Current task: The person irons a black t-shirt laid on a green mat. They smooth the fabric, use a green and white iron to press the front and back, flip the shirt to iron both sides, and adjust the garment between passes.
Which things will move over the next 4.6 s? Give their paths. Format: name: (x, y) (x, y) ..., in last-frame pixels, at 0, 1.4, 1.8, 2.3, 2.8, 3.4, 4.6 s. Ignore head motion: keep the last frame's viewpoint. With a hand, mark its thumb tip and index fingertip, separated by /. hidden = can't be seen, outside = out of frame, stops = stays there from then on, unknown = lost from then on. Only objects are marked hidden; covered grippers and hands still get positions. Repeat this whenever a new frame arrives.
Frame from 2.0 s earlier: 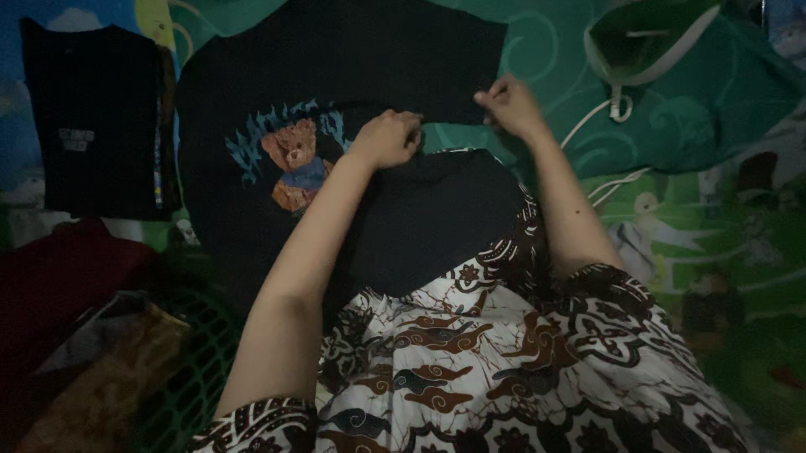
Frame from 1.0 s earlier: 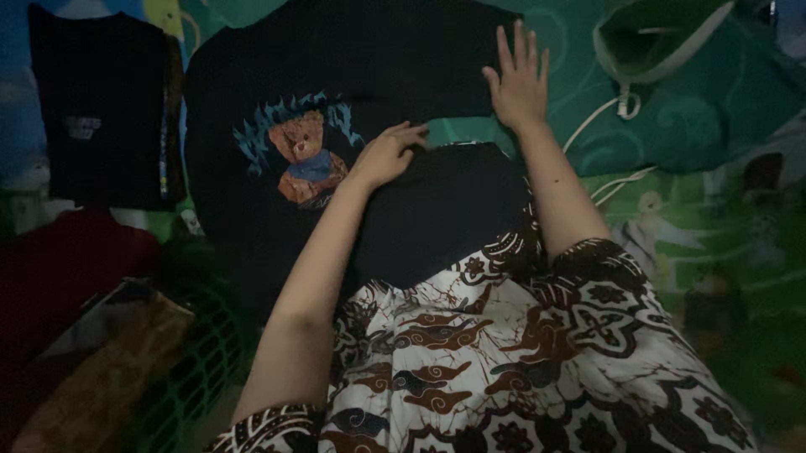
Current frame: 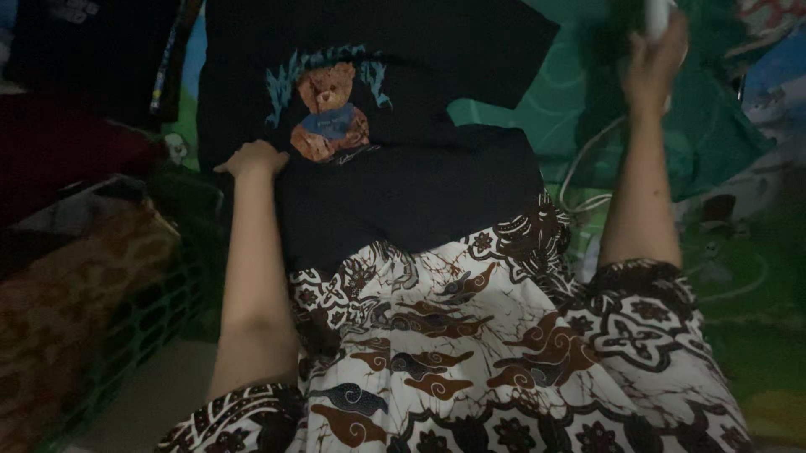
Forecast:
black t-shirt with teddy bear print: (359, 132) (344, 117) stops
green and white iron: (649, 25) (481, 31) (460, 4) hidden hidden outside (488, 45)
left hand: (287, 157)/(261, 154) (398, 143)/(415, 120) (396, 135)/(412, 115) (391, 125)/(407, 109) (360, 106)/(368, 77) (341, 110)/(336, 96) (356, 130)/(350, 108)
right hand: (637, 37)/(675, 6) (470, 17)/outside outside unknown

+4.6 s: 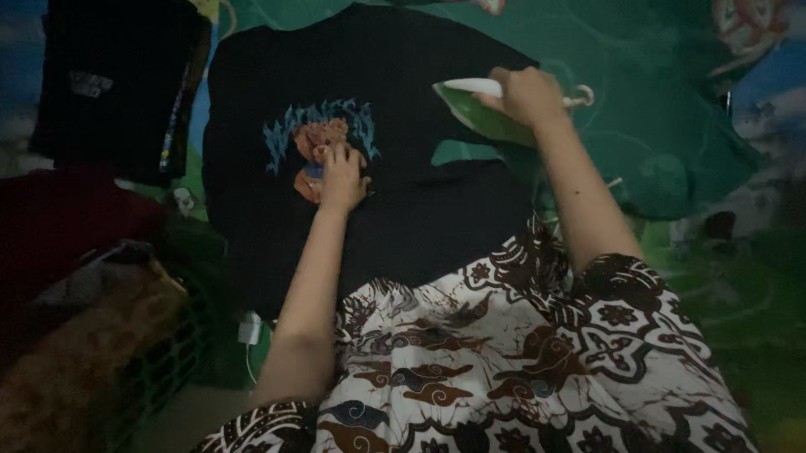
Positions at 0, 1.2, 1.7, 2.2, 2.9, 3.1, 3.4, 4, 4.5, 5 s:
black t-shirt with teddy bear print: (353, 164) (353, 164) (353, 164) (353, 164) (360, 164) (358, 164) (351, 172) (370, 170) (375, 162) (372, 169)
green and white iron: (497, 107) (709, 98) (687, 93) (679, 85) (663, 87) stops
left hand: (367, 181)/(361, 161) (373, 181)/(371, 168) (376, 182)/(374, 167) (375, 180)/(373, 167) (370, 174)/(371, 167) (359, 162)/(358, 155) (313, 154)/(317, 143) (282, 143)/(289, 127) (293, 49)/(268, 50) (273, 75)/(272, 78)
right hand: (477, 98)/(493, 81) (680, 70)/(689, 68) (649, 99)/(668, 92) (643, 104)/(669, 100) (503, 95)/(519, 94) (464, 80)/(471, 71) (430, 141)/(428, 135) (561, 75)/(567, 65) (440, 128)/(444, 91) (460, 105)/(458, 90)

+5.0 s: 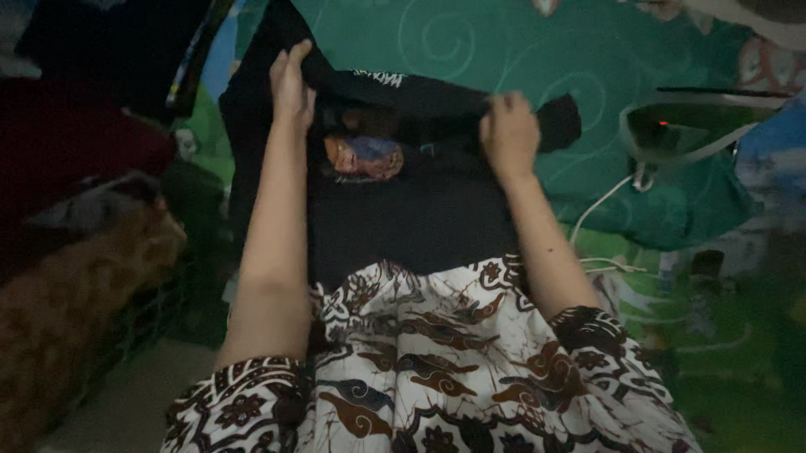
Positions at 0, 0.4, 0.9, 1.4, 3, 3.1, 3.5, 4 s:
black t-shirt with teddy bear print: (384, 164) (395, 204) (419, 200) (462, 56) hidden hidden (445, 60) (442, 67)
left hand: (303, 48)/(300, 51) (269, 176)/(251, 176) (323, 96)/(315, 95) unknown
right hand: (490, 118)/(491, 103) (522, 188)/(522, 177) (536, 152)/(530, 142) (654, 68)/(657, 67) (604, 52)/(614, 43) (627, 51)/(636, 44) (537, 149)/(539, 137) (559, 153)/(571, 138)

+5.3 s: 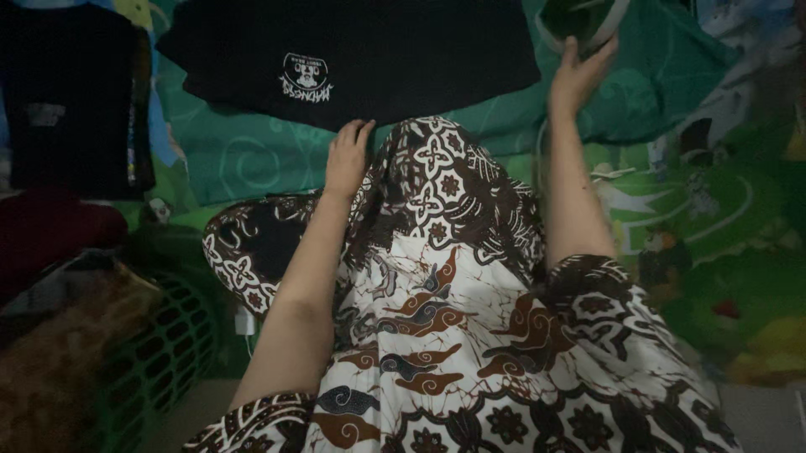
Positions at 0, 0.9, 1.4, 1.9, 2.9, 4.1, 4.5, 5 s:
green and white iron: (582, 23) (465, 40) outside (488, 36) (480, 107) (336, 31) (269, 84) (405, 31)
left hand: (361, 148)/(370, 121) (352, 152)/(364, 124) (355, 152)/(356, 118) (355, 149)/(355, 118) (331, 139)/(319, 122) (348, 133)/(345, 138) (306, 136)/(308, 133) (234, 113)/(215, 112)
right hand: (573, 42)/(617, 26) (449, 38)/(461, 26) (487, 13)/outside (478, 43)/(495, 28) (480, 97)/(495, 75) (396, 32)/(408, 8) (362, 93)/(366, 67) (462, 13)/outside

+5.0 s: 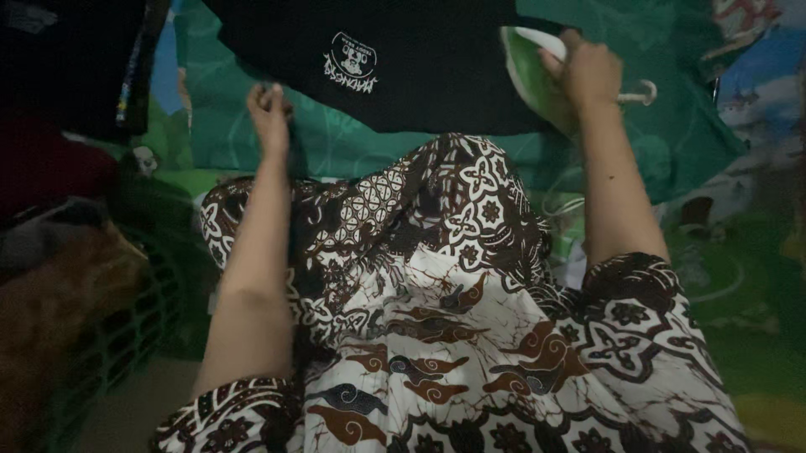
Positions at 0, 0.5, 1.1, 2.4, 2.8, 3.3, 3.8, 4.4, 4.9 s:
green and white iron: (548, 76) (419, 85) (502, 18) outside outside (318, 37) (476, 77) (489, 93) (604, 87)
left hand: (278, 84)/(256, 77) (249, 64)/(254, 80) (194, 21)/outside outside outside outside (295, 69)/(273, 32) (377, 129)/(365, 89) (394, 151)/(420, 117)
right hand: (535, 57)/(557, 46) (397, 82)/(407, 57) outside outside outside (296, 47)/(295, 11) (455, 87)/(463, 59) (464, 95)/(485, 76) (598, 57)/(628, 63)

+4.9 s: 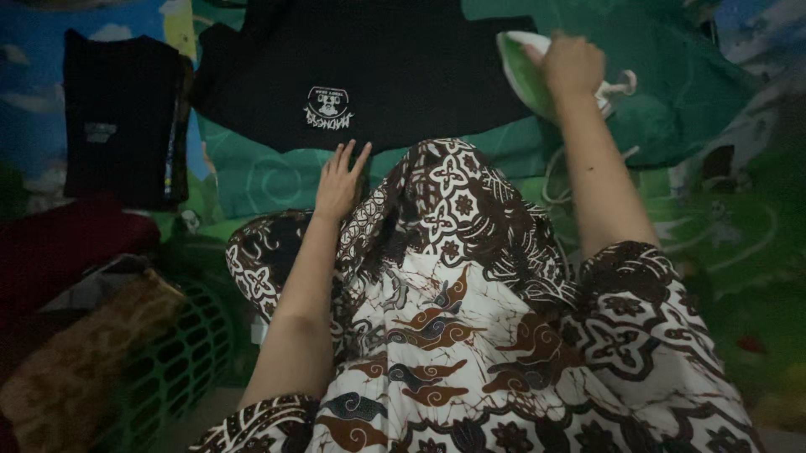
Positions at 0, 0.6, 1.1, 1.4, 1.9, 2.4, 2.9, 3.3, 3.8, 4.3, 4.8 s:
black t-shirt with teddy bear print: (359, 63) (359, 63) (359, 63) (359, 63) (359, 63) (359, 63) (359, 63) (359, 63) (361, 61) (327, 60) (337, 64)
green and white iron: (542, 76) (529, 50) (519, 75) (517, 112) (627, 23) (633, 44) (638, 45) (642, 40) (643, 27) stops
left hand: (353, 179)/(366, 144) (366, 180)/(371, 145) (370, 168)/(373, 138) (370, 172)/(373, 138) (370, 174)/(373, 137) (368, 173)/(369, 139) (364, 174)/(368, 138) (364, 173)/(367, 138) (372, 166)/(367, 140) (384, 109)/(400, 102) (324, 134)/(341, 129)
right hand: (523, 50)/(556, 47) (499, 25)/(535, 19) (497, 59)/(524, 54) (494, 100)/(519, 93) (630, 27)/(647, 18) (625, 71)/(651, 58) (628, 74)/(684, 50) (603, 81)/(654, 69) (491, 123)/(484, 113) (405, 117)/(403, 103) (430, 47)/(426, 81)

